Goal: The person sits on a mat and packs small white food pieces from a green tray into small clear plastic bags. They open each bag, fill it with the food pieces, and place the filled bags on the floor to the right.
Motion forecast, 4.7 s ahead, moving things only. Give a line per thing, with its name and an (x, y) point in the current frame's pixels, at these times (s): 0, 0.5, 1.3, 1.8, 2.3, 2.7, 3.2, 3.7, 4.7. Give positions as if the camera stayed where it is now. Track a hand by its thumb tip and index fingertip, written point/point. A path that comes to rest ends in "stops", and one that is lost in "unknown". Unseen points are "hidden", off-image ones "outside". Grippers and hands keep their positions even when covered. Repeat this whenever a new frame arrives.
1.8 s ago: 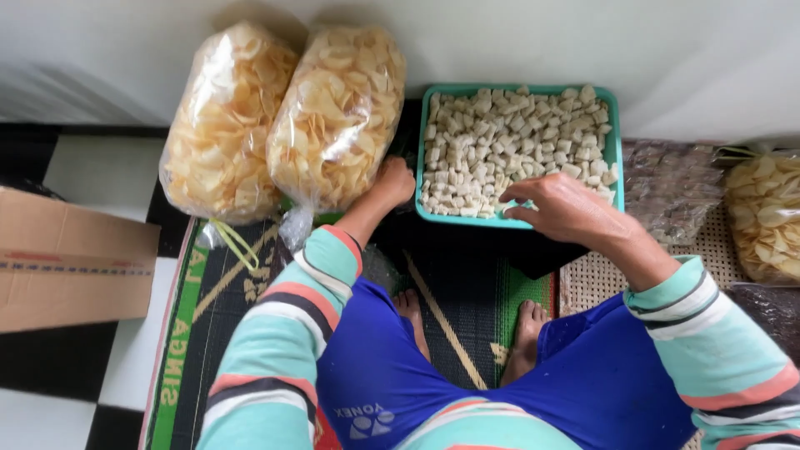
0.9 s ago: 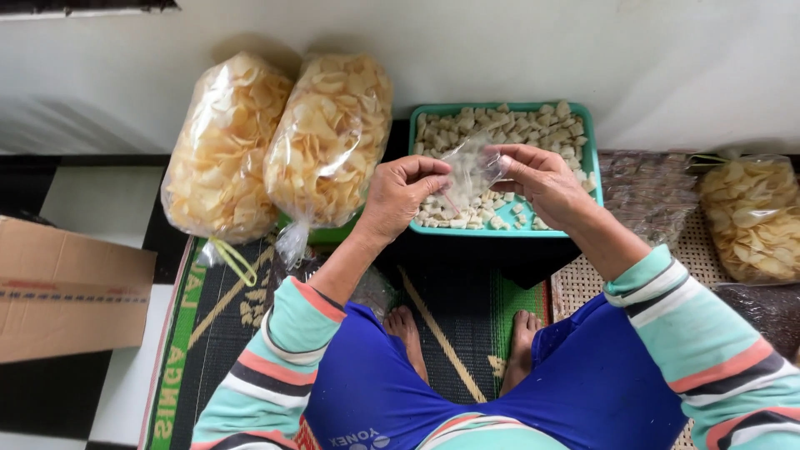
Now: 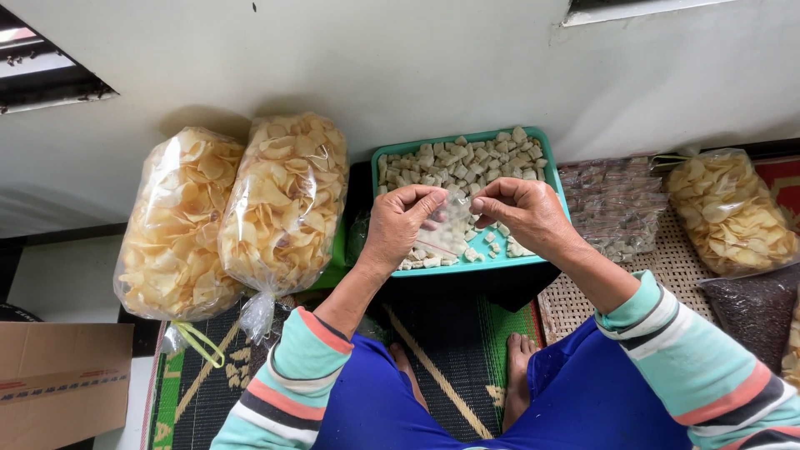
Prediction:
small clear zip bag: (450, 222) (443, 221) (463, 173) (446, 178) (444, 193) (456, 190) (464, 194) (458, 200) (458, 199)
left hand: (444, 190)/(448, 192) (440, 185)/(442, 186) (442, 195)/(445, 201) (447, 198)/(446, 199) (453, 200)/(452, 201) (458, 205)/(454, 202) stops
right hand: (475, 203)/(472, 203) (472, 201)/(470, 207) (501, 166)/(510, 157) (457, 211)/(457, 204) (456, 211)/(456, 209) (457, 213)/(459, 210) (453, 220)/(459, 215) (454, 211)/(452, 216) (458, 206)/(456, 213)

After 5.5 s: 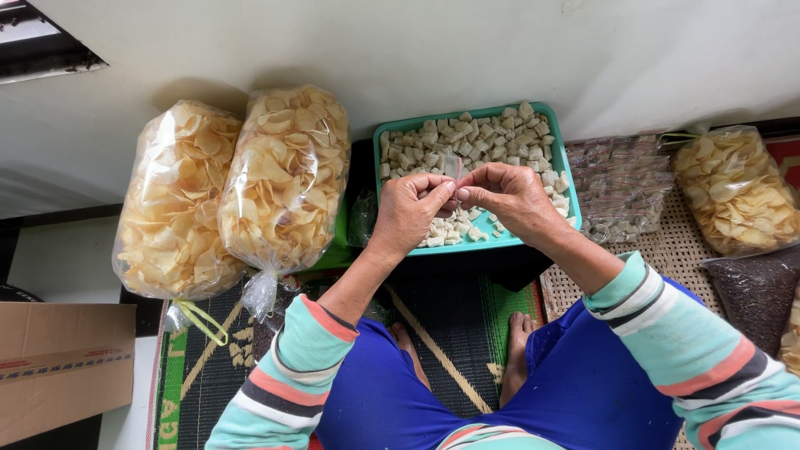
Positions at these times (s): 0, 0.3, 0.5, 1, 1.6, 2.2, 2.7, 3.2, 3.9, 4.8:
small clear zip bag: (452, 170) (452, 169) (452, 169) (469, 173) (454, 178) (455, 185) (455, 198) (455, 201) (459, 202) (458, 194)
left hand: (454, 184)/(457, 182) (453, 184)/(456, 182) (453, 184)/(456, 180) (456, 183)/(459, 181) (443, 181)/(446, 185) (445, 188)/(454, 181) (449, 195)/(461, 185) (431, 197)/(438, 197) (442, 192)/(448, 190) (438, 190)/(442, 183)
right hand: (454, 195)/(455, 187) (457, 194)/(458, 186) (456, 193)/(457, 188) (460, 193)/(463, 193) (471, 194)/(471, 197) (471, 195)/(477, 193) (469, 223)/(459, 205) (459, 223)/(461, 217) (475, 234)/(480, 207) (477, 235)/(475, 221)

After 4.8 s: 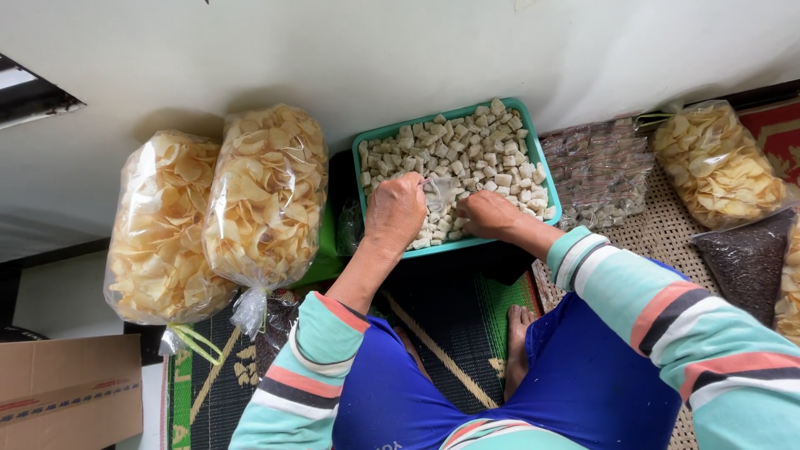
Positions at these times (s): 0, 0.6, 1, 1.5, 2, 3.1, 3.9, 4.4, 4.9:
handful of white food pieces: hidden (460, 178) (442, 163) (442, 159) (440, 163) (433, 192) (430, 199) (435, 206) (434, 206)
left hand: (418, 190)/(422, 183) (412, 191)/(419, 187) (419, 192)/(420, 197) (414, 189)/(417, 196) (419, 186)/(421, 195) (416, 182)/(425, 182) (413, 191)/(422, 186) (416, 192)/(422, 205) (418, 192)/(423, 201)
right hand: (465, 230)/(462, 218) (462, 193)/(464, 182) (439, 176)/(439, 161) (435, 173)/(438, 156) (438, 178)/(440, 164) (457, 230)/(459, 208) (467, 206)/(467, 200) (437, 193)/(434, 184) (444, 196)/(438, 191)

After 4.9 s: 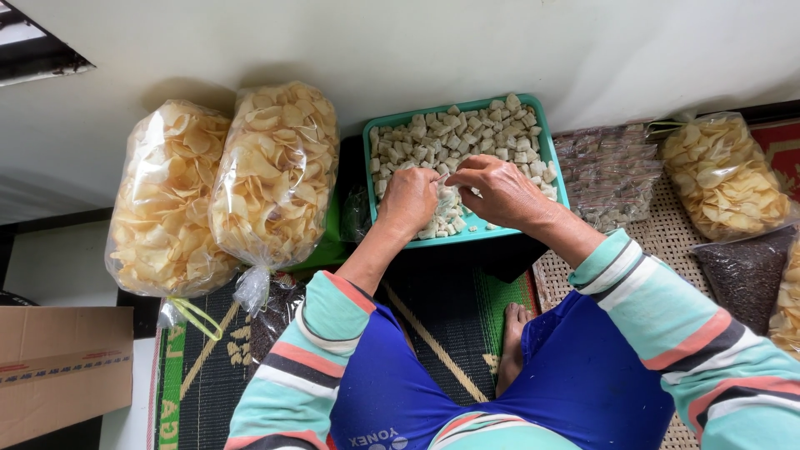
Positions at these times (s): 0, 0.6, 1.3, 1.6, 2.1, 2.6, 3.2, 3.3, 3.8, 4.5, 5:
small clear zip bag: (448, 196) (445, 194) (444, 195) (455, 191) (458, 187) (454, 186) (431, 180) (429, 175) (445, 171) (611, 148) (599, 250)
handful of white food pieces: (448, 200) (445, 199) (452, 198) (455, 197) (456, 198) (453, 195) (429, 186) (428, 182) (444, 176) (607, 153) hidden
left hand: (431, 184)/(436, 194) (431, 182)/(438, 189) (439, 181)/(449, 164) (459, 167)/(451, 156) (464, 183)/(464, 168) (462, 165)/(463, 164) (432, 153)/(434, 153) (426, 148)/(428, 149) (438, 147)/(439, 150) (446, 167)/(446, 135) (315, 239)/(319, 221)
right hand: (459, 190)/(453, 185) (454, 190)/(451, 184) (457, 207)/(449, 195) (461, 188)/(462, 182) (463, 174)/(476, 173) (464, 170)/(468, 158) (437, 155)/(438, 154) (440, 157)/(442, 158) (475, 151)/(477, 151) (637, 143)/(638, 137) (607, 247)/(605, 245)

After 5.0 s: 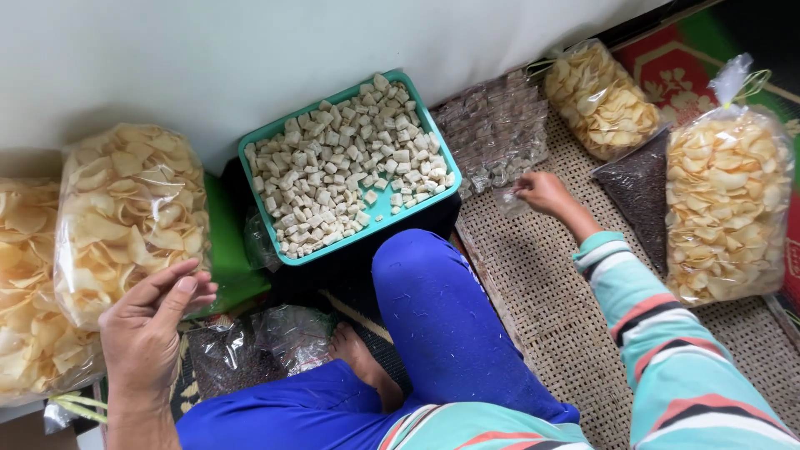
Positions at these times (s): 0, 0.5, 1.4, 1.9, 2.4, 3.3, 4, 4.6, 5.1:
small clear zip bag: (510, 199) (472, 198) hidden hidden hidden hidden hidden hidden hidden
small clear zip bag: hidden hidden hidden hidden hidden hidden hidden (274, 230) (294, 248)
left hand: (192, 281)/(193, 260) (191, 302)/(187, 277) (224, 275)/(226, 262) (274, 260)/(265, 239) (280, 247)/(286, 253) (276, 249)/(281, 244) (282, 249)/(282, 224) (272, 251)/(270, 241) (292, 247)/(286, 234)
right hand: (515, 194)/(514, 193) (476, 194)/(479, 186) (472, 213)/(474, 208) (414, 228)/(407, 234) (413, 447)/(365, 423) (345, 257)/(327, 257) (352, 247)/(337, 244) (360, 240)/(347, 233) (344, 241)/(330, 210)

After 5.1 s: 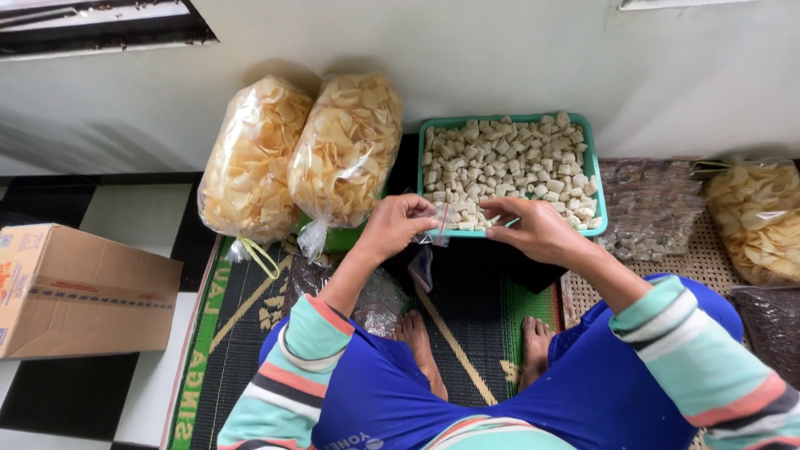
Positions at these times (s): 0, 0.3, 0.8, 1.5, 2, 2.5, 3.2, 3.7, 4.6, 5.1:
small clear zip bag: (435, 222) (456, 215) (476, 215) (496, 184) (490, 185) (497, 174) (499, 188) (498, 196) (480, 183) (472, 171)
small clear zip bag: (421, 266) (425, 287) stops
left hand: (435, 221)/(434, 210) (463, 217)/(453, 211) (493, 202)/(483, 205) (498, 175)/(506, 174) (499, 176)/(496, 175) (505, 164)/(485, 161) (494, 180)/(493, 174) (488, 189)/(489, 192) (465, 176)/(465, 176) (456, 169)/(456, 169)
right hand: (488, 233)/(484, 205) (474, 215)/(471, 210) (495, 194)/(491, 196) (512, 169)/(509, 173) (508, 171)/(506, 162) (507, 182)/(515, 163) (511, 184)/(506, 177) (507, 213)/(505, 210) (488, 188)/(488, 189) (562, 213)/(566, 211)

